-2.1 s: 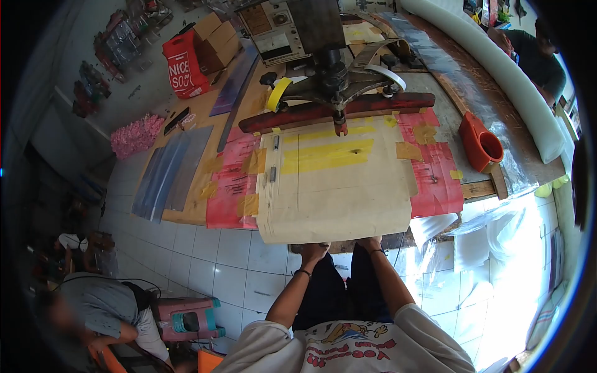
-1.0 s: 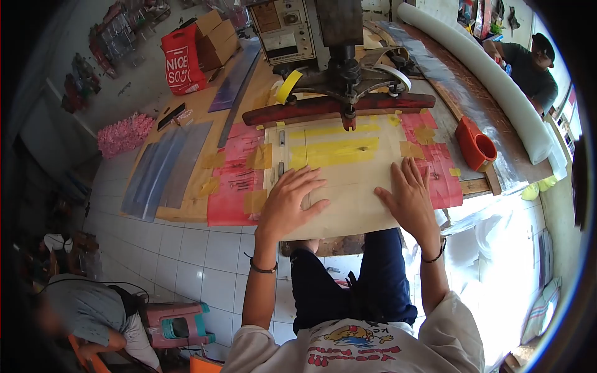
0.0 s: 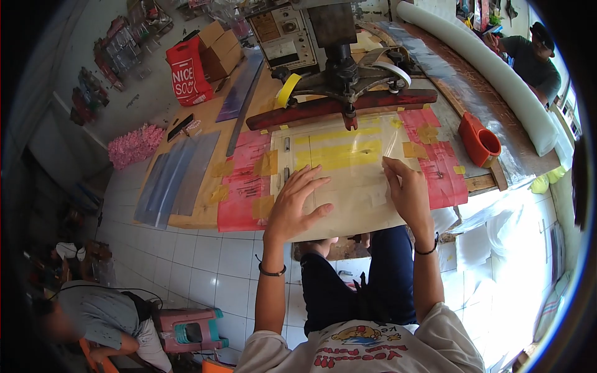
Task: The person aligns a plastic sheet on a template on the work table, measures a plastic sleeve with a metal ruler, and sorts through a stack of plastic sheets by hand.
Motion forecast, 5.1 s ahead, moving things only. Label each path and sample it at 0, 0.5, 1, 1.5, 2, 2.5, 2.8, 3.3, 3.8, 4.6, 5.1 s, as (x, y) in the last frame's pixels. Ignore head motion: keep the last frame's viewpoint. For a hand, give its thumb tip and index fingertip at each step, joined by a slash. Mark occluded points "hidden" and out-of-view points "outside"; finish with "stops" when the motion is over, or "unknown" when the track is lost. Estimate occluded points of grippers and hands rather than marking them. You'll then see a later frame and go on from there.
clear plastic sheet: (340, 173) (338, 180) (338, 181) (347, 205) (392, 230) (375, 215) (439, 233) (454, 263) (437, 261) (434, 255) (434, 255)
left hand: (334, 207)/(327, 180) (332, 206)/(326, 180) (335, 207)/(327, 180) (324, 209)/(319, 175) (358, 211)/(349, 203) (295, 189)/(289, 187) (308, 193)/(296, 202) (279, 190)/(275, 194) (281, 188)/(276, 194) (278, 194)/(274, 200) (369, 286)/(372, 285)
right hand: (390, 170)/(387, 160) (391, 179)/(389, 167) (379, 185)/(379, 174) (383, 245)/(380, 236) (433, 236)/(446, 212) (431, 181)/(436, 172) (468, 191)/(469, 189) (470, 273)/(468, 270) (452, 257)/(450, 254) (402, 287)/(400, 284) (383, 246)/(395, 224)

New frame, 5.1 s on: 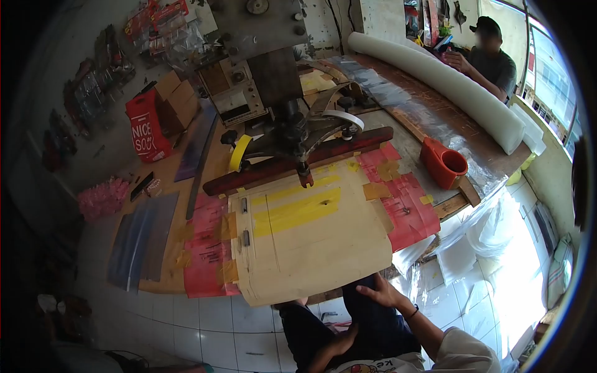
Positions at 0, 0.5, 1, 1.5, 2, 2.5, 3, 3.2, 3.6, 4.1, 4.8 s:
left hand: (354, 326)/(357, 323) (372, 329)/(368, 324) (375, 326)/(371, 322) (373, 336)/(369, 331) (367, 341)/(362, 336) (368, 348)/(361, 338) (316, 354)/(321, 352) (212, 316)/(216, 313) (168, 226)/(157, 227) (181, 225)/(157, 225) (182, 231)/(165, 216)
right hand: (358, 289)/(368, 264) (384, 363)/(401, 324) (368, 344)/(399, 304) unknown

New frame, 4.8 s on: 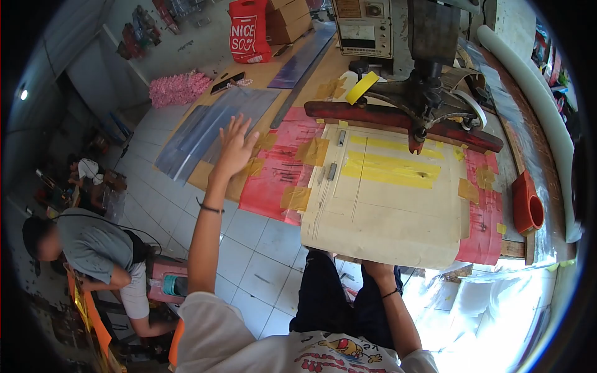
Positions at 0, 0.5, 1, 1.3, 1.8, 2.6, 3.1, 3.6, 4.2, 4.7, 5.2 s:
clear plastic sheet: (241, 123) (241, 123) (241, 123) (241, 123) (241, 123) (226, 132) (228, 131) (227, 129) (227, 133) (218, 143) (224, 142)
left hand: (262, 139)/(248, 118) (271, 143)/(262, 126) (279, 146)/(267, 127) (275, 141)/(269, 125) (265, 129)/(252, 118) (239, 130)/(241, 128) (236, 129)/(242, 126) (240, 131)/(239, 126) (244, 123)/(245, 116) (249, 134)/(238, 128) (261, 114)/(258, 109)

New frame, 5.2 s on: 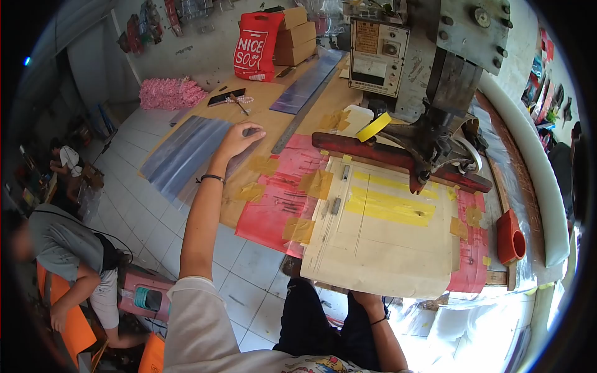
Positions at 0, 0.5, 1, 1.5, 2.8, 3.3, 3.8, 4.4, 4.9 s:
clear plastic sheet: (221, 160) (220, 163) (218, 161) (207, 162) (200, 156) (201, 152) (202, 158) (189, 158) (177, 139)
left hand: (264, 136)/(261, 131) (255, 127)/(255, 128) (230, 110)/(232, 125) (217, 123)/(210, 126) (225, 144)/(191, 113) (205, 142)/(207, 140) (205, 180)/(197, 174) (184, 156)/(176, 170) (156, 124)/(145, 131)
right hand: (350, 282)/(351, 275) (348, 281)/(349, 274) (348, 282)/(351, 274) (352, 280)/(354, 275) (352, 277)/(353, 268) (363, 279)/(364, 270) (366, 281)/(368, 275) (356, 281)/(358, 274) (355, 283)/(357, 274)

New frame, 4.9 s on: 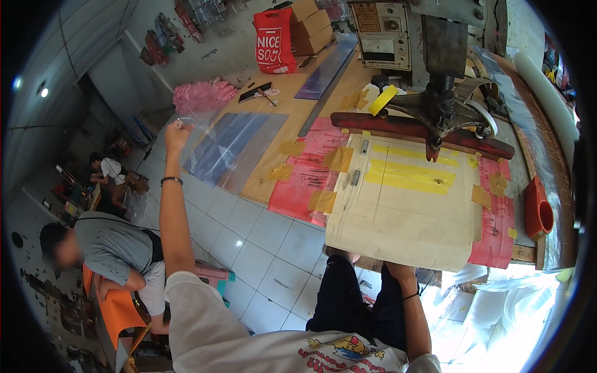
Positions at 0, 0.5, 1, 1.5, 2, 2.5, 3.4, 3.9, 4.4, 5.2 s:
clear plastic sheet: (213, 135) (196, 134) (189, 115) (216, 98) (392, 237) (394, 283) (408, 265) (404, 260) (405, 257) (408, 229)
left hand: (192, 124)/(182, 132) (160, 103)/(156, 113) (162, 103)/(161, 110) (158, 99)/(178, 93) (326, 207)/(351, 209) (341, 266)/(351, 261) (357, 267)/(362, 264) (349, 253)/(353, 259) (348, 257)/(349, 262) (381, 249)/(386, 214)
right hand: (386, 257)/(388, 248) (384, 254)/(384, 247) (384, 252)/(385, 247) (382, 254)/(382, 246) (389, 253)/(392, 242) (436, 265)/(430, 256) (462, 278)/(457, 273) (464, 276)/(456, 274) (466, 276)/(457, 283) (463, 268)/(460, 272)

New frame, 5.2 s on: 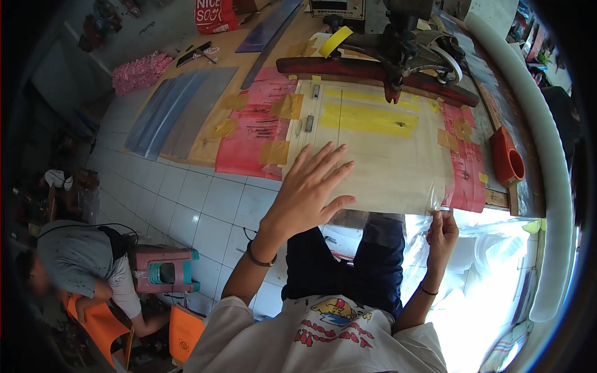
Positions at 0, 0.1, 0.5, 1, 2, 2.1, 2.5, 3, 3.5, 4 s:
clear plastic sheet: (375, 175) (375, 170) (382, 155) (381, 156) (376, 136) stops
left hand: (350, 199)/(351, 158) (356, 194)/(353, 153) (360, 173)/(354, 132) (358, 161)/(349, 126) (352, 112)/(330, 79) (351, 114)/(330, 78) (351, 109)/(329, 77) (351, 107)/(334, 81) (349, 104)/(329, 80) (344, 101)/(326, 77)
right hand: (439, 213)/(436, 218) (451, 210)/(452, 212) (456, 144)/(463, 136) (418, 153)/(420, 125) (411, 119)/(409, 97) (411, 119)/(410, 97) (411, 117)/(411, 98) (413, 116)/(416, 97) (418, 117)/(424, 96) (416, 117)/(424, 97)

